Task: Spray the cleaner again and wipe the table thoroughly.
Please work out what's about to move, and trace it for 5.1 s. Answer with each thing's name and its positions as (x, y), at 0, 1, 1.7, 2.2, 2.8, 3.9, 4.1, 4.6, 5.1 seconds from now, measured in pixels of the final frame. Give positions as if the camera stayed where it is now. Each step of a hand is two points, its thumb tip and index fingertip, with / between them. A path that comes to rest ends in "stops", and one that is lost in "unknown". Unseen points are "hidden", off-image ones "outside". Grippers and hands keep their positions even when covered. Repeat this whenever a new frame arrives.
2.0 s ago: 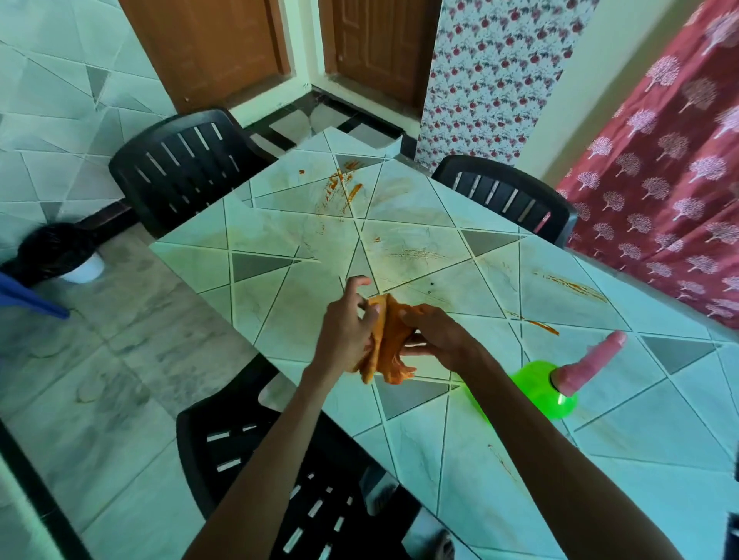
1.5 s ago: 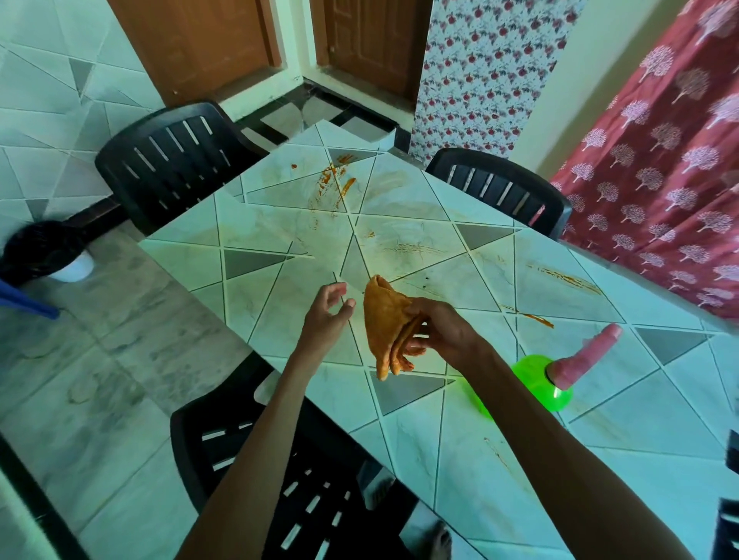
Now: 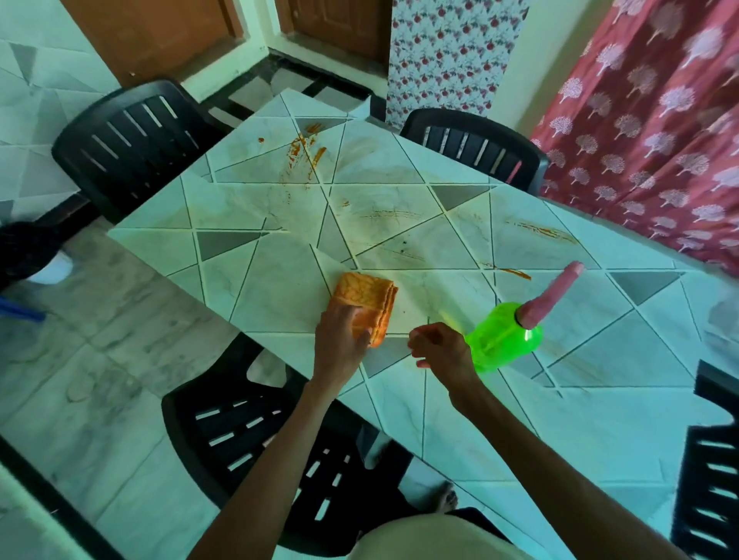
green spray bottle with pink nozzle: (508, 333) (550, 353) (669, 388) (632, 363) (509, 307) (597, 427) (641, 473) (646, 532) (529, 465)
left hand: (372, 324)/(362, 313) (454, 391)/(431, 343) (557, 351)/(558, 306) (529, 331)/(527, 290) (445, 298)/(422, 249) (496, 340)/(483, 296) (520, 363)/(504, 315) (512, 382)/(486, 338) (449, 380)/(427, 341)
right hand: (413, 335)/(415, 339) (585, 291)/(588, 280) (737, 315)/(724, 317) (695, 297)/(685, 290) (530, 224)/(518, 229) (629, 352)/(628, 328) (697, 392)/(698, 371) (690, 442)/(689, 416) (544, 370)/(536, 342)

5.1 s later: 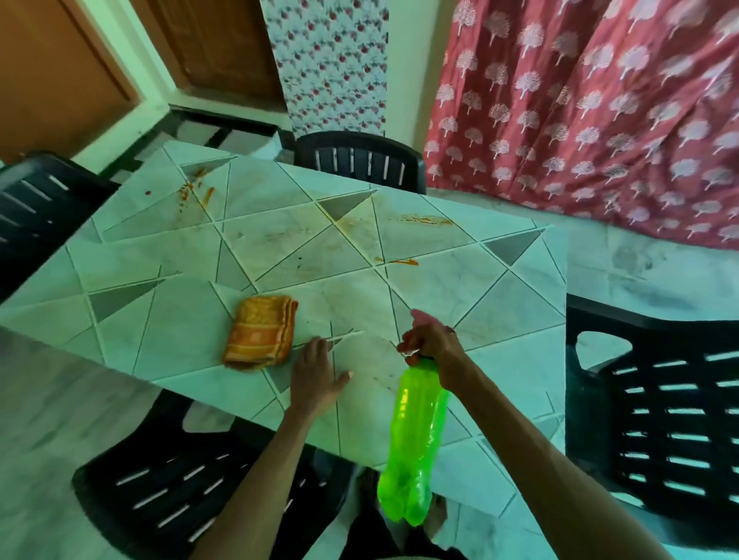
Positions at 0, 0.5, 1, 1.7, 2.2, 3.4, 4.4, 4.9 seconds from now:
green spray bottle with pink nozzle: (417, 427) (430, 477) (482, 545) outside outside outside (491, 485) (328, 285)
left hand: (351, 372)/(327, 343) (330, 388)/(308, 360) (351, 404)/(329, 370) (414, 456)/(383, 414) (392, 462)/(355, 417) (376, 465)/(348, 402) (376, 406)/(365, 383) (262, 294)/(255, 288)
right hand: (414, 339)/(406, 316) (405, 365)/(393, 359) (479, 431)/(471, 410) (606, 555)/outside (553, 559)/(533, 541) outside/(484, 529) (489, 399)/(474, 364) (296, 228)/(287, 207)

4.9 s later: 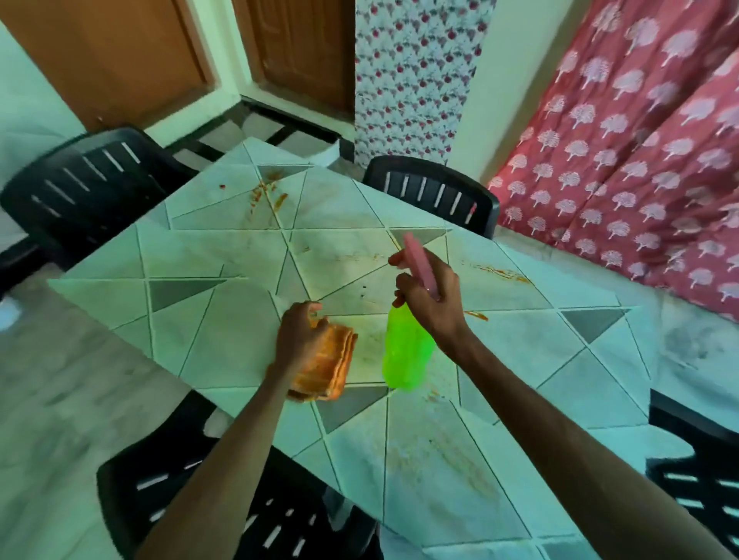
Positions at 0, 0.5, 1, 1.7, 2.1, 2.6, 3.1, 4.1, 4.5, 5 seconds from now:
orange cloth: (323, 361) (323, 361) (323, 361) (349, 349) (504, 370) (657, 425) (635, 355) (625, 359) (630, 364) (623, 352)
green spray bottle with pink nozzle: (409, 335) (325, 231) (308, 221) (307, 229) stops
left hand: (327, 321)/(319, 312) (286, 310)/(268, 285) (286, 313)/(268, 290) (345, 331)/(335, 329) (503, 346)/(490, 333) (681, 400)/(661, 369) (636, 327)/(623, 305) (583, 317)/(581, 294) stops
right hand: (404, 277)/(397, 251) (299, 170)/(300, 166) (270, 187)/(296, 161) (369, 351)/(385, 324) (533, 374)/(496, 364) (702, 427)/(651, 398) (667, 351)/(693, 348) (613, 348)/(633, 328) (614, 349)/(627, 329) (607, 338)/(619, 317)

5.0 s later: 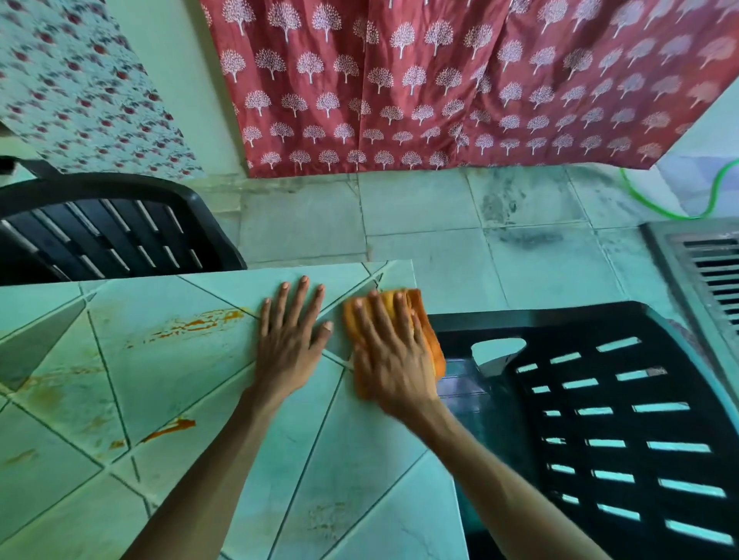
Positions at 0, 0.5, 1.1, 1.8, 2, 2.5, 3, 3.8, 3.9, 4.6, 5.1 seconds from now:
orange cloth: (393, 341) (389, 338) (375, 380) (356, 332) (266, 318) (223, 331) (173, 324) (191, 337) (163, 307) (111, 408) (178, 400)
left hand: (326, 324)/(317, 289) (320, 321)/(316, 288) (291, 326)/(291, 298) (195, 374)/(178, 333) (185, 378)/(159, 336) (142, 393)/(116, 349) (110, 411)/(89, 369) (22, 457)/outside (20, 458)/outside (1, 464)/outside (51, 430)/(43, 389)
right hand: (359, 346)/(364, 304) (355, 343)/(356, 304) (338, 391)/(331, 351) (306, 330)/(318, 293) (216, 326)/(221, 288) (163, 342)/(168, 302) (108, 335)/(109, 295) (126, 353)/(131, 315) (87, 318)/(100, 278) (37, 444)/(22, 398) (115, 428)/(106, 383)

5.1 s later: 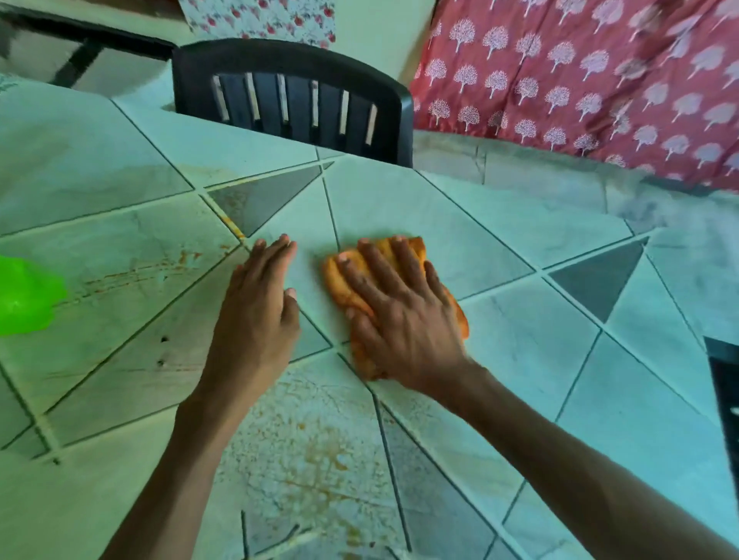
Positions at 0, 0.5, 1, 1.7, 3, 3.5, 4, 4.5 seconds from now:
orange cloth: (393, 305) (473, 312) (561, 335) (712, 495) (661, 445) (619, 443) (536, 436) (470, 411)
left hand: (290, 287)/(291, 240) (395, 300)/(387, 253) (414, 297)/(400, 258) (542, 352)/(509, 299) (456, 407)/(452, 348) (421, 409)/(405, 350) (345, 397)/(339, 342) (296, 397)/(291, 338)
right hand: (354, 308)/(351, 256) (435, 313)/(436, 262) (522, 333)/(519, 279) (647, 483)/(661, 419) (611, 424)/(626, 366) (579, 414)/(598, 364) (495, 412)/(509, 357) (431, 394)/(437, 343)

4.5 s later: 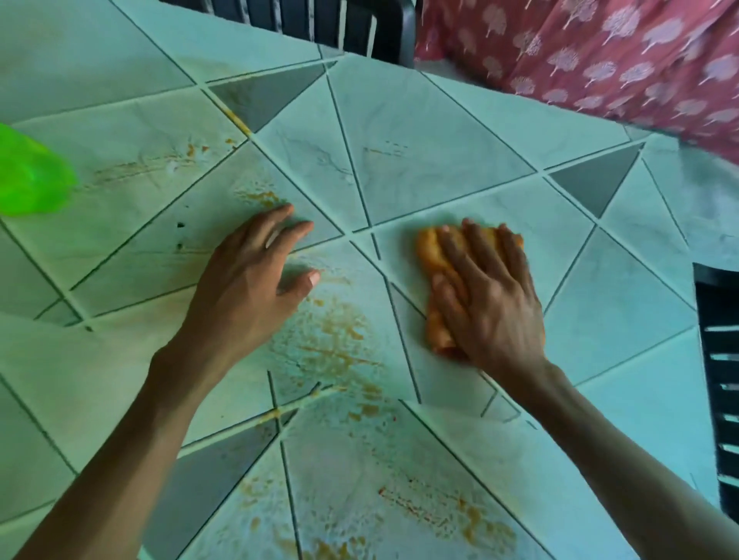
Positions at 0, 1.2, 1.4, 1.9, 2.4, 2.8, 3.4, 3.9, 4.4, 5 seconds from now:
orange cloth: (476, 289) (309, 193) (270, 317) (253, 245) (240, 246) (287, 66) (240, 258) (227, 327) (241, 420) (469, 462)
left hand: (315, 273)/(307, 225) (178, 262)/(176, 220) (149, 254)/(158, 214) (129, 246)/(140, 196) (127, 256)/(136, 195) (139, 255)/(138, 195) (132, 248)/(136, 192) (93, 307)/(96, 250) (100, 328)/(105, 280) (300, 334)/(296, 283)
right hand: (440, 274)/(446, 231) (263, 185)/(264, 142) (255, 339)/(226, 289) (219, 258)/(201, 211) (213, 272)/(181, 228) (239, 51)/(248, 8) (210, 282)/(179, 226) (191, 351)/(164, 294) (209, 449)/(170, 390) (438, 471)/(429, 404)

